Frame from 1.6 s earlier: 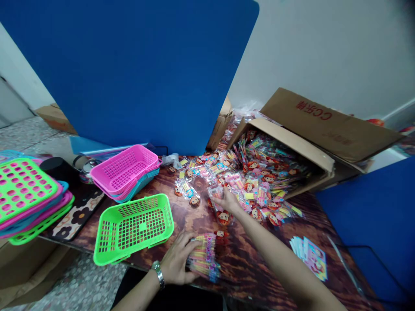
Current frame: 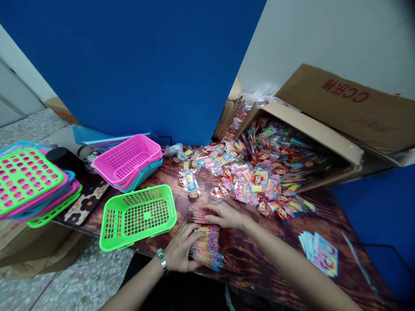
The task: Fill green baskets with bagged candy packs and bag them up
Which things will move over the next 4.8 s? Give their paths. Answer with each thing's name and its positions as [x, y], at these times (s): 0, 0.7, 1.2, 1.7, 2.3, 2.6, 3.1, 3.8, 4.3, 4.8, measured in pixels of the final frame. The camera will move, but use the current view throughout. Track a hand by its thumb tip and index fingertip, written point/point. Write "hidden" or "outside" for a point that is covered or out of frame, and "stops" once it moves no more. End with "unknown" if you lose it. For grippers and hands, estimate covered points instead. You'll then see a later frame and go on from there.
left hand: [201, 264]/[205, 235] [201, 263]/[206, 235] [201, 263]/[206, 236] [201, 263]/[206, 235] [201, 261]/[204, 234] [201, 260]/[203, 233] [199, 258]/[202, 225] [200, 258]/[197, 225] [206, 250]/[202, 258] [208, 248]/[204, 251]
right hand: [205, 218]/[198, 210] [205, 222]/[199, 211] [205, 214]/[199, 211] [202, 213]/[196, 215] [200, 220]/[200, 217] [201, 227]/[195, 215] [215, 286]/[193, 221] [212, 261]/[192, 215] [212, 263]/[194, 212] [213, 271]/[189, 222]

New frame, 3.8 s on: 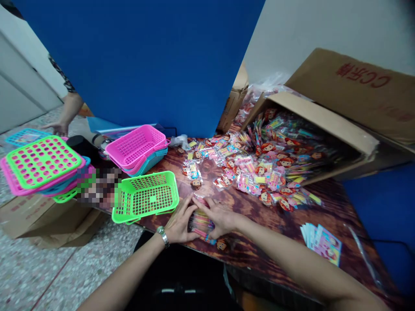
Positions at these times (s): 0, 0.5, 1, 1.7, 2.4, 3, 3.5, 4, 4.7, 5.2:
green plastic basket: [146, 196] [146, 196] [146, 196] [146, 196] [138, 208] [149, 203] [152, 195] [153, 197] [142, 197] [142, 197]
large bunch of candy packs: [203, 224] [203, 224] [202, 224] [204, 214] [135, 195] [145, 202] [149, 198] [149, 200] [146, 197] [146, 197]
bunch of candy packs: hidden hidden hidden hidden hidden hidden hidden hidden [191, 152] [191, 167]
left hand: [200, 237]/[198, 209] [205, 230]/[202, 238] [207, 229]/[204, 233] [204, 231]/[199, 228] [130, 225]/[135, 217] [129, 227]/[129, 223] [136, 223]/[142, 214] [136, 224]/[144, 217] [130, 224]/[138, 214] [191, 234]/[192, 229]
right hand: [211, 241]/[194, 200] [211, 242]/[195, 197] [211, 250]/[191, 206] [213, 231]/[199, 196] [149, 216]/[125, 166] [156, 214]/[126, 189] [159, 213]/[129, 190] [151, 207]/[135, 189] [188, 157]/[189, 148] [192, 177]/[193, 165]

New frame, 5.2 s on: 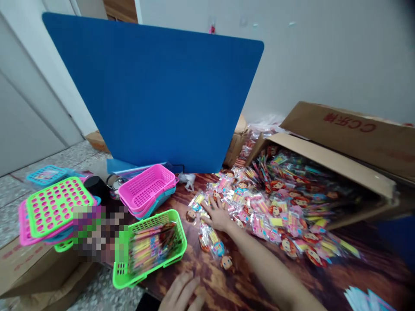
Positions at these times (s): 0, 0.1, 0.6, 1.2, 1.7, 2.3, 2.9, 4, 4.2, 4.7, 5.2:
bunch of candy packs: [200, 206] [203, 220] [213, 229] [220, 237] [221, 245] [223, 247] [222, 231] [213, 249] [202, 275] [241, 285] [189, 217]
left hand: [204, 303]/[205, 294] [211, 299]/[214, 286] [223, 290]/[219, 264] outside/[215, 288] outside/[222, 293] outside/[220, 297] outside/[221, 297] outside/[216, 304] outside outside outside
right hand: [202, 217]/[202, 203] [210, 238]/[206, 218] [211, 233]/[213, 227] [214, 236]/[215, 237] [222, 253]/[219, 233] [220, 257]/[218, 242] [218, 217]/[216, 217] [209, 252]/[215, 248] [202, 284]/[204, 272] [243, 298]/[243, 278] [191, 224]/[188, 215]

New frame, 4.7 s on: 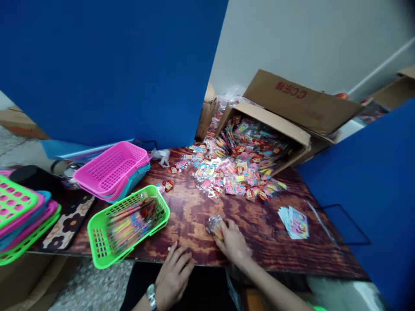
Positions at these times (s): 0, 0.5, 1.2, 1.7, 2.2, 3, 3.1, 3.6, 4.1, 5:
bunch of candy packs: [217, 228] [168, 190] [184, 206] [191, 228] [193, 231] [199, 239] stops
small bunch of candy packs: hidden hidden hidden hidden hidden hidden hidden [217, 203] [229, 203] hidden
left hand: [182, 270]/[194, 262] [187, 260]/[190, 257] [181, 254]/[185, 239] [189, 233]/[182, 214] [195, 240]/[178, 214] [193, 246]/[194, 233] stops
right hand: [219, 235]/[218, 223] [171, 196]/[166, 189] [188, 212]/[184, 201] [199, 236]/[188, 213] [202, 233]/[193, 213] [202, 200]/[202, 187] [207, 196]/[204, 185] [218, 203]/[214, 201] [233, 202]/[227, 193] unknown

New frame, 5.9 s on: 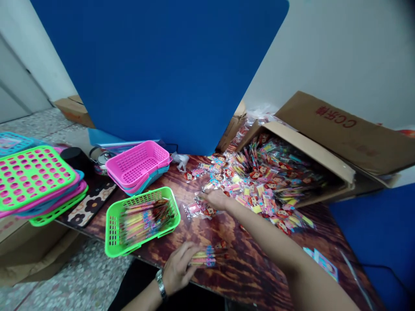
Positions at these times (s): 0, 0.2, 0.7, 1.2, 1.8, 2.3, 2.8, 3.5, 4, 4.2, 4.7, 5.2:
small bunch of candy packs: [205, 199] [203, 197] [197, 185] [198, 190] [201, 213] [202, 214] [204, 209] [201, 232] [200, 244] [200, 244] [200, 243] hidden
left hand: [196, 263]/[202, 248] [196, 263]/[202, 248] [195, 263]/[202, 249] [196, 264]/[202, 249] [196, 264]/[199, 244] [197, 264]/[202, 248] [197, 264]/[196, 241] [199, 266]/[201, 249] [198, 269]/[200, 258] [195, 268]/[198, 259] [199, 269]/[201, 261] [199, 265]/[200, 253]
right hand: [208, 203]/[198, 197] [209, 210]/[198, 196] [195, 191]/[193, 179] [194, 193]/[196, 185] [200, 216]/[196, 208] [211, 221]/[204, 219] [196, 204]/[203, 197] [204, 242]/[193, 214] [207, 250]/[198, 235] [209, 255]/[200, 240] [210, 246]/[201, 236] [208, 245]/[201, 239]

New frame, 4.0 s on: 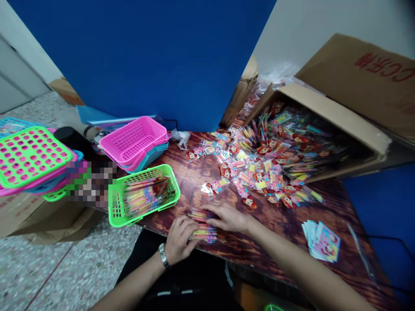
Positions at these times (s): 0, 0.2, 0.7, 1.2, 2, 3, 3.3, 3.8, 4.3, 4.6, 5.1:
small bunch of candy packs: hidden hidden hidden hidden hidden [241, 179] [229, 199] [211, 187] [203, 182] [199, 180] [219, 189]
left hand: [198, 237]/[200, 228] [196, 236]/[199, 229] [199, 237]/[201, 231] [199, 234]/[200, 224] [199, 231]/[203, 215] stops
right hand: [207, 222]/[199, 208] [209, 225]/[201, 213] [209, 219]/[202, 210] [208, 217]/[202, 212] [229, 190]/[228, 182] [237, 178]/[237, 175] [225, 193]/[229, 191] [208, 188]/[210, 184] unknown

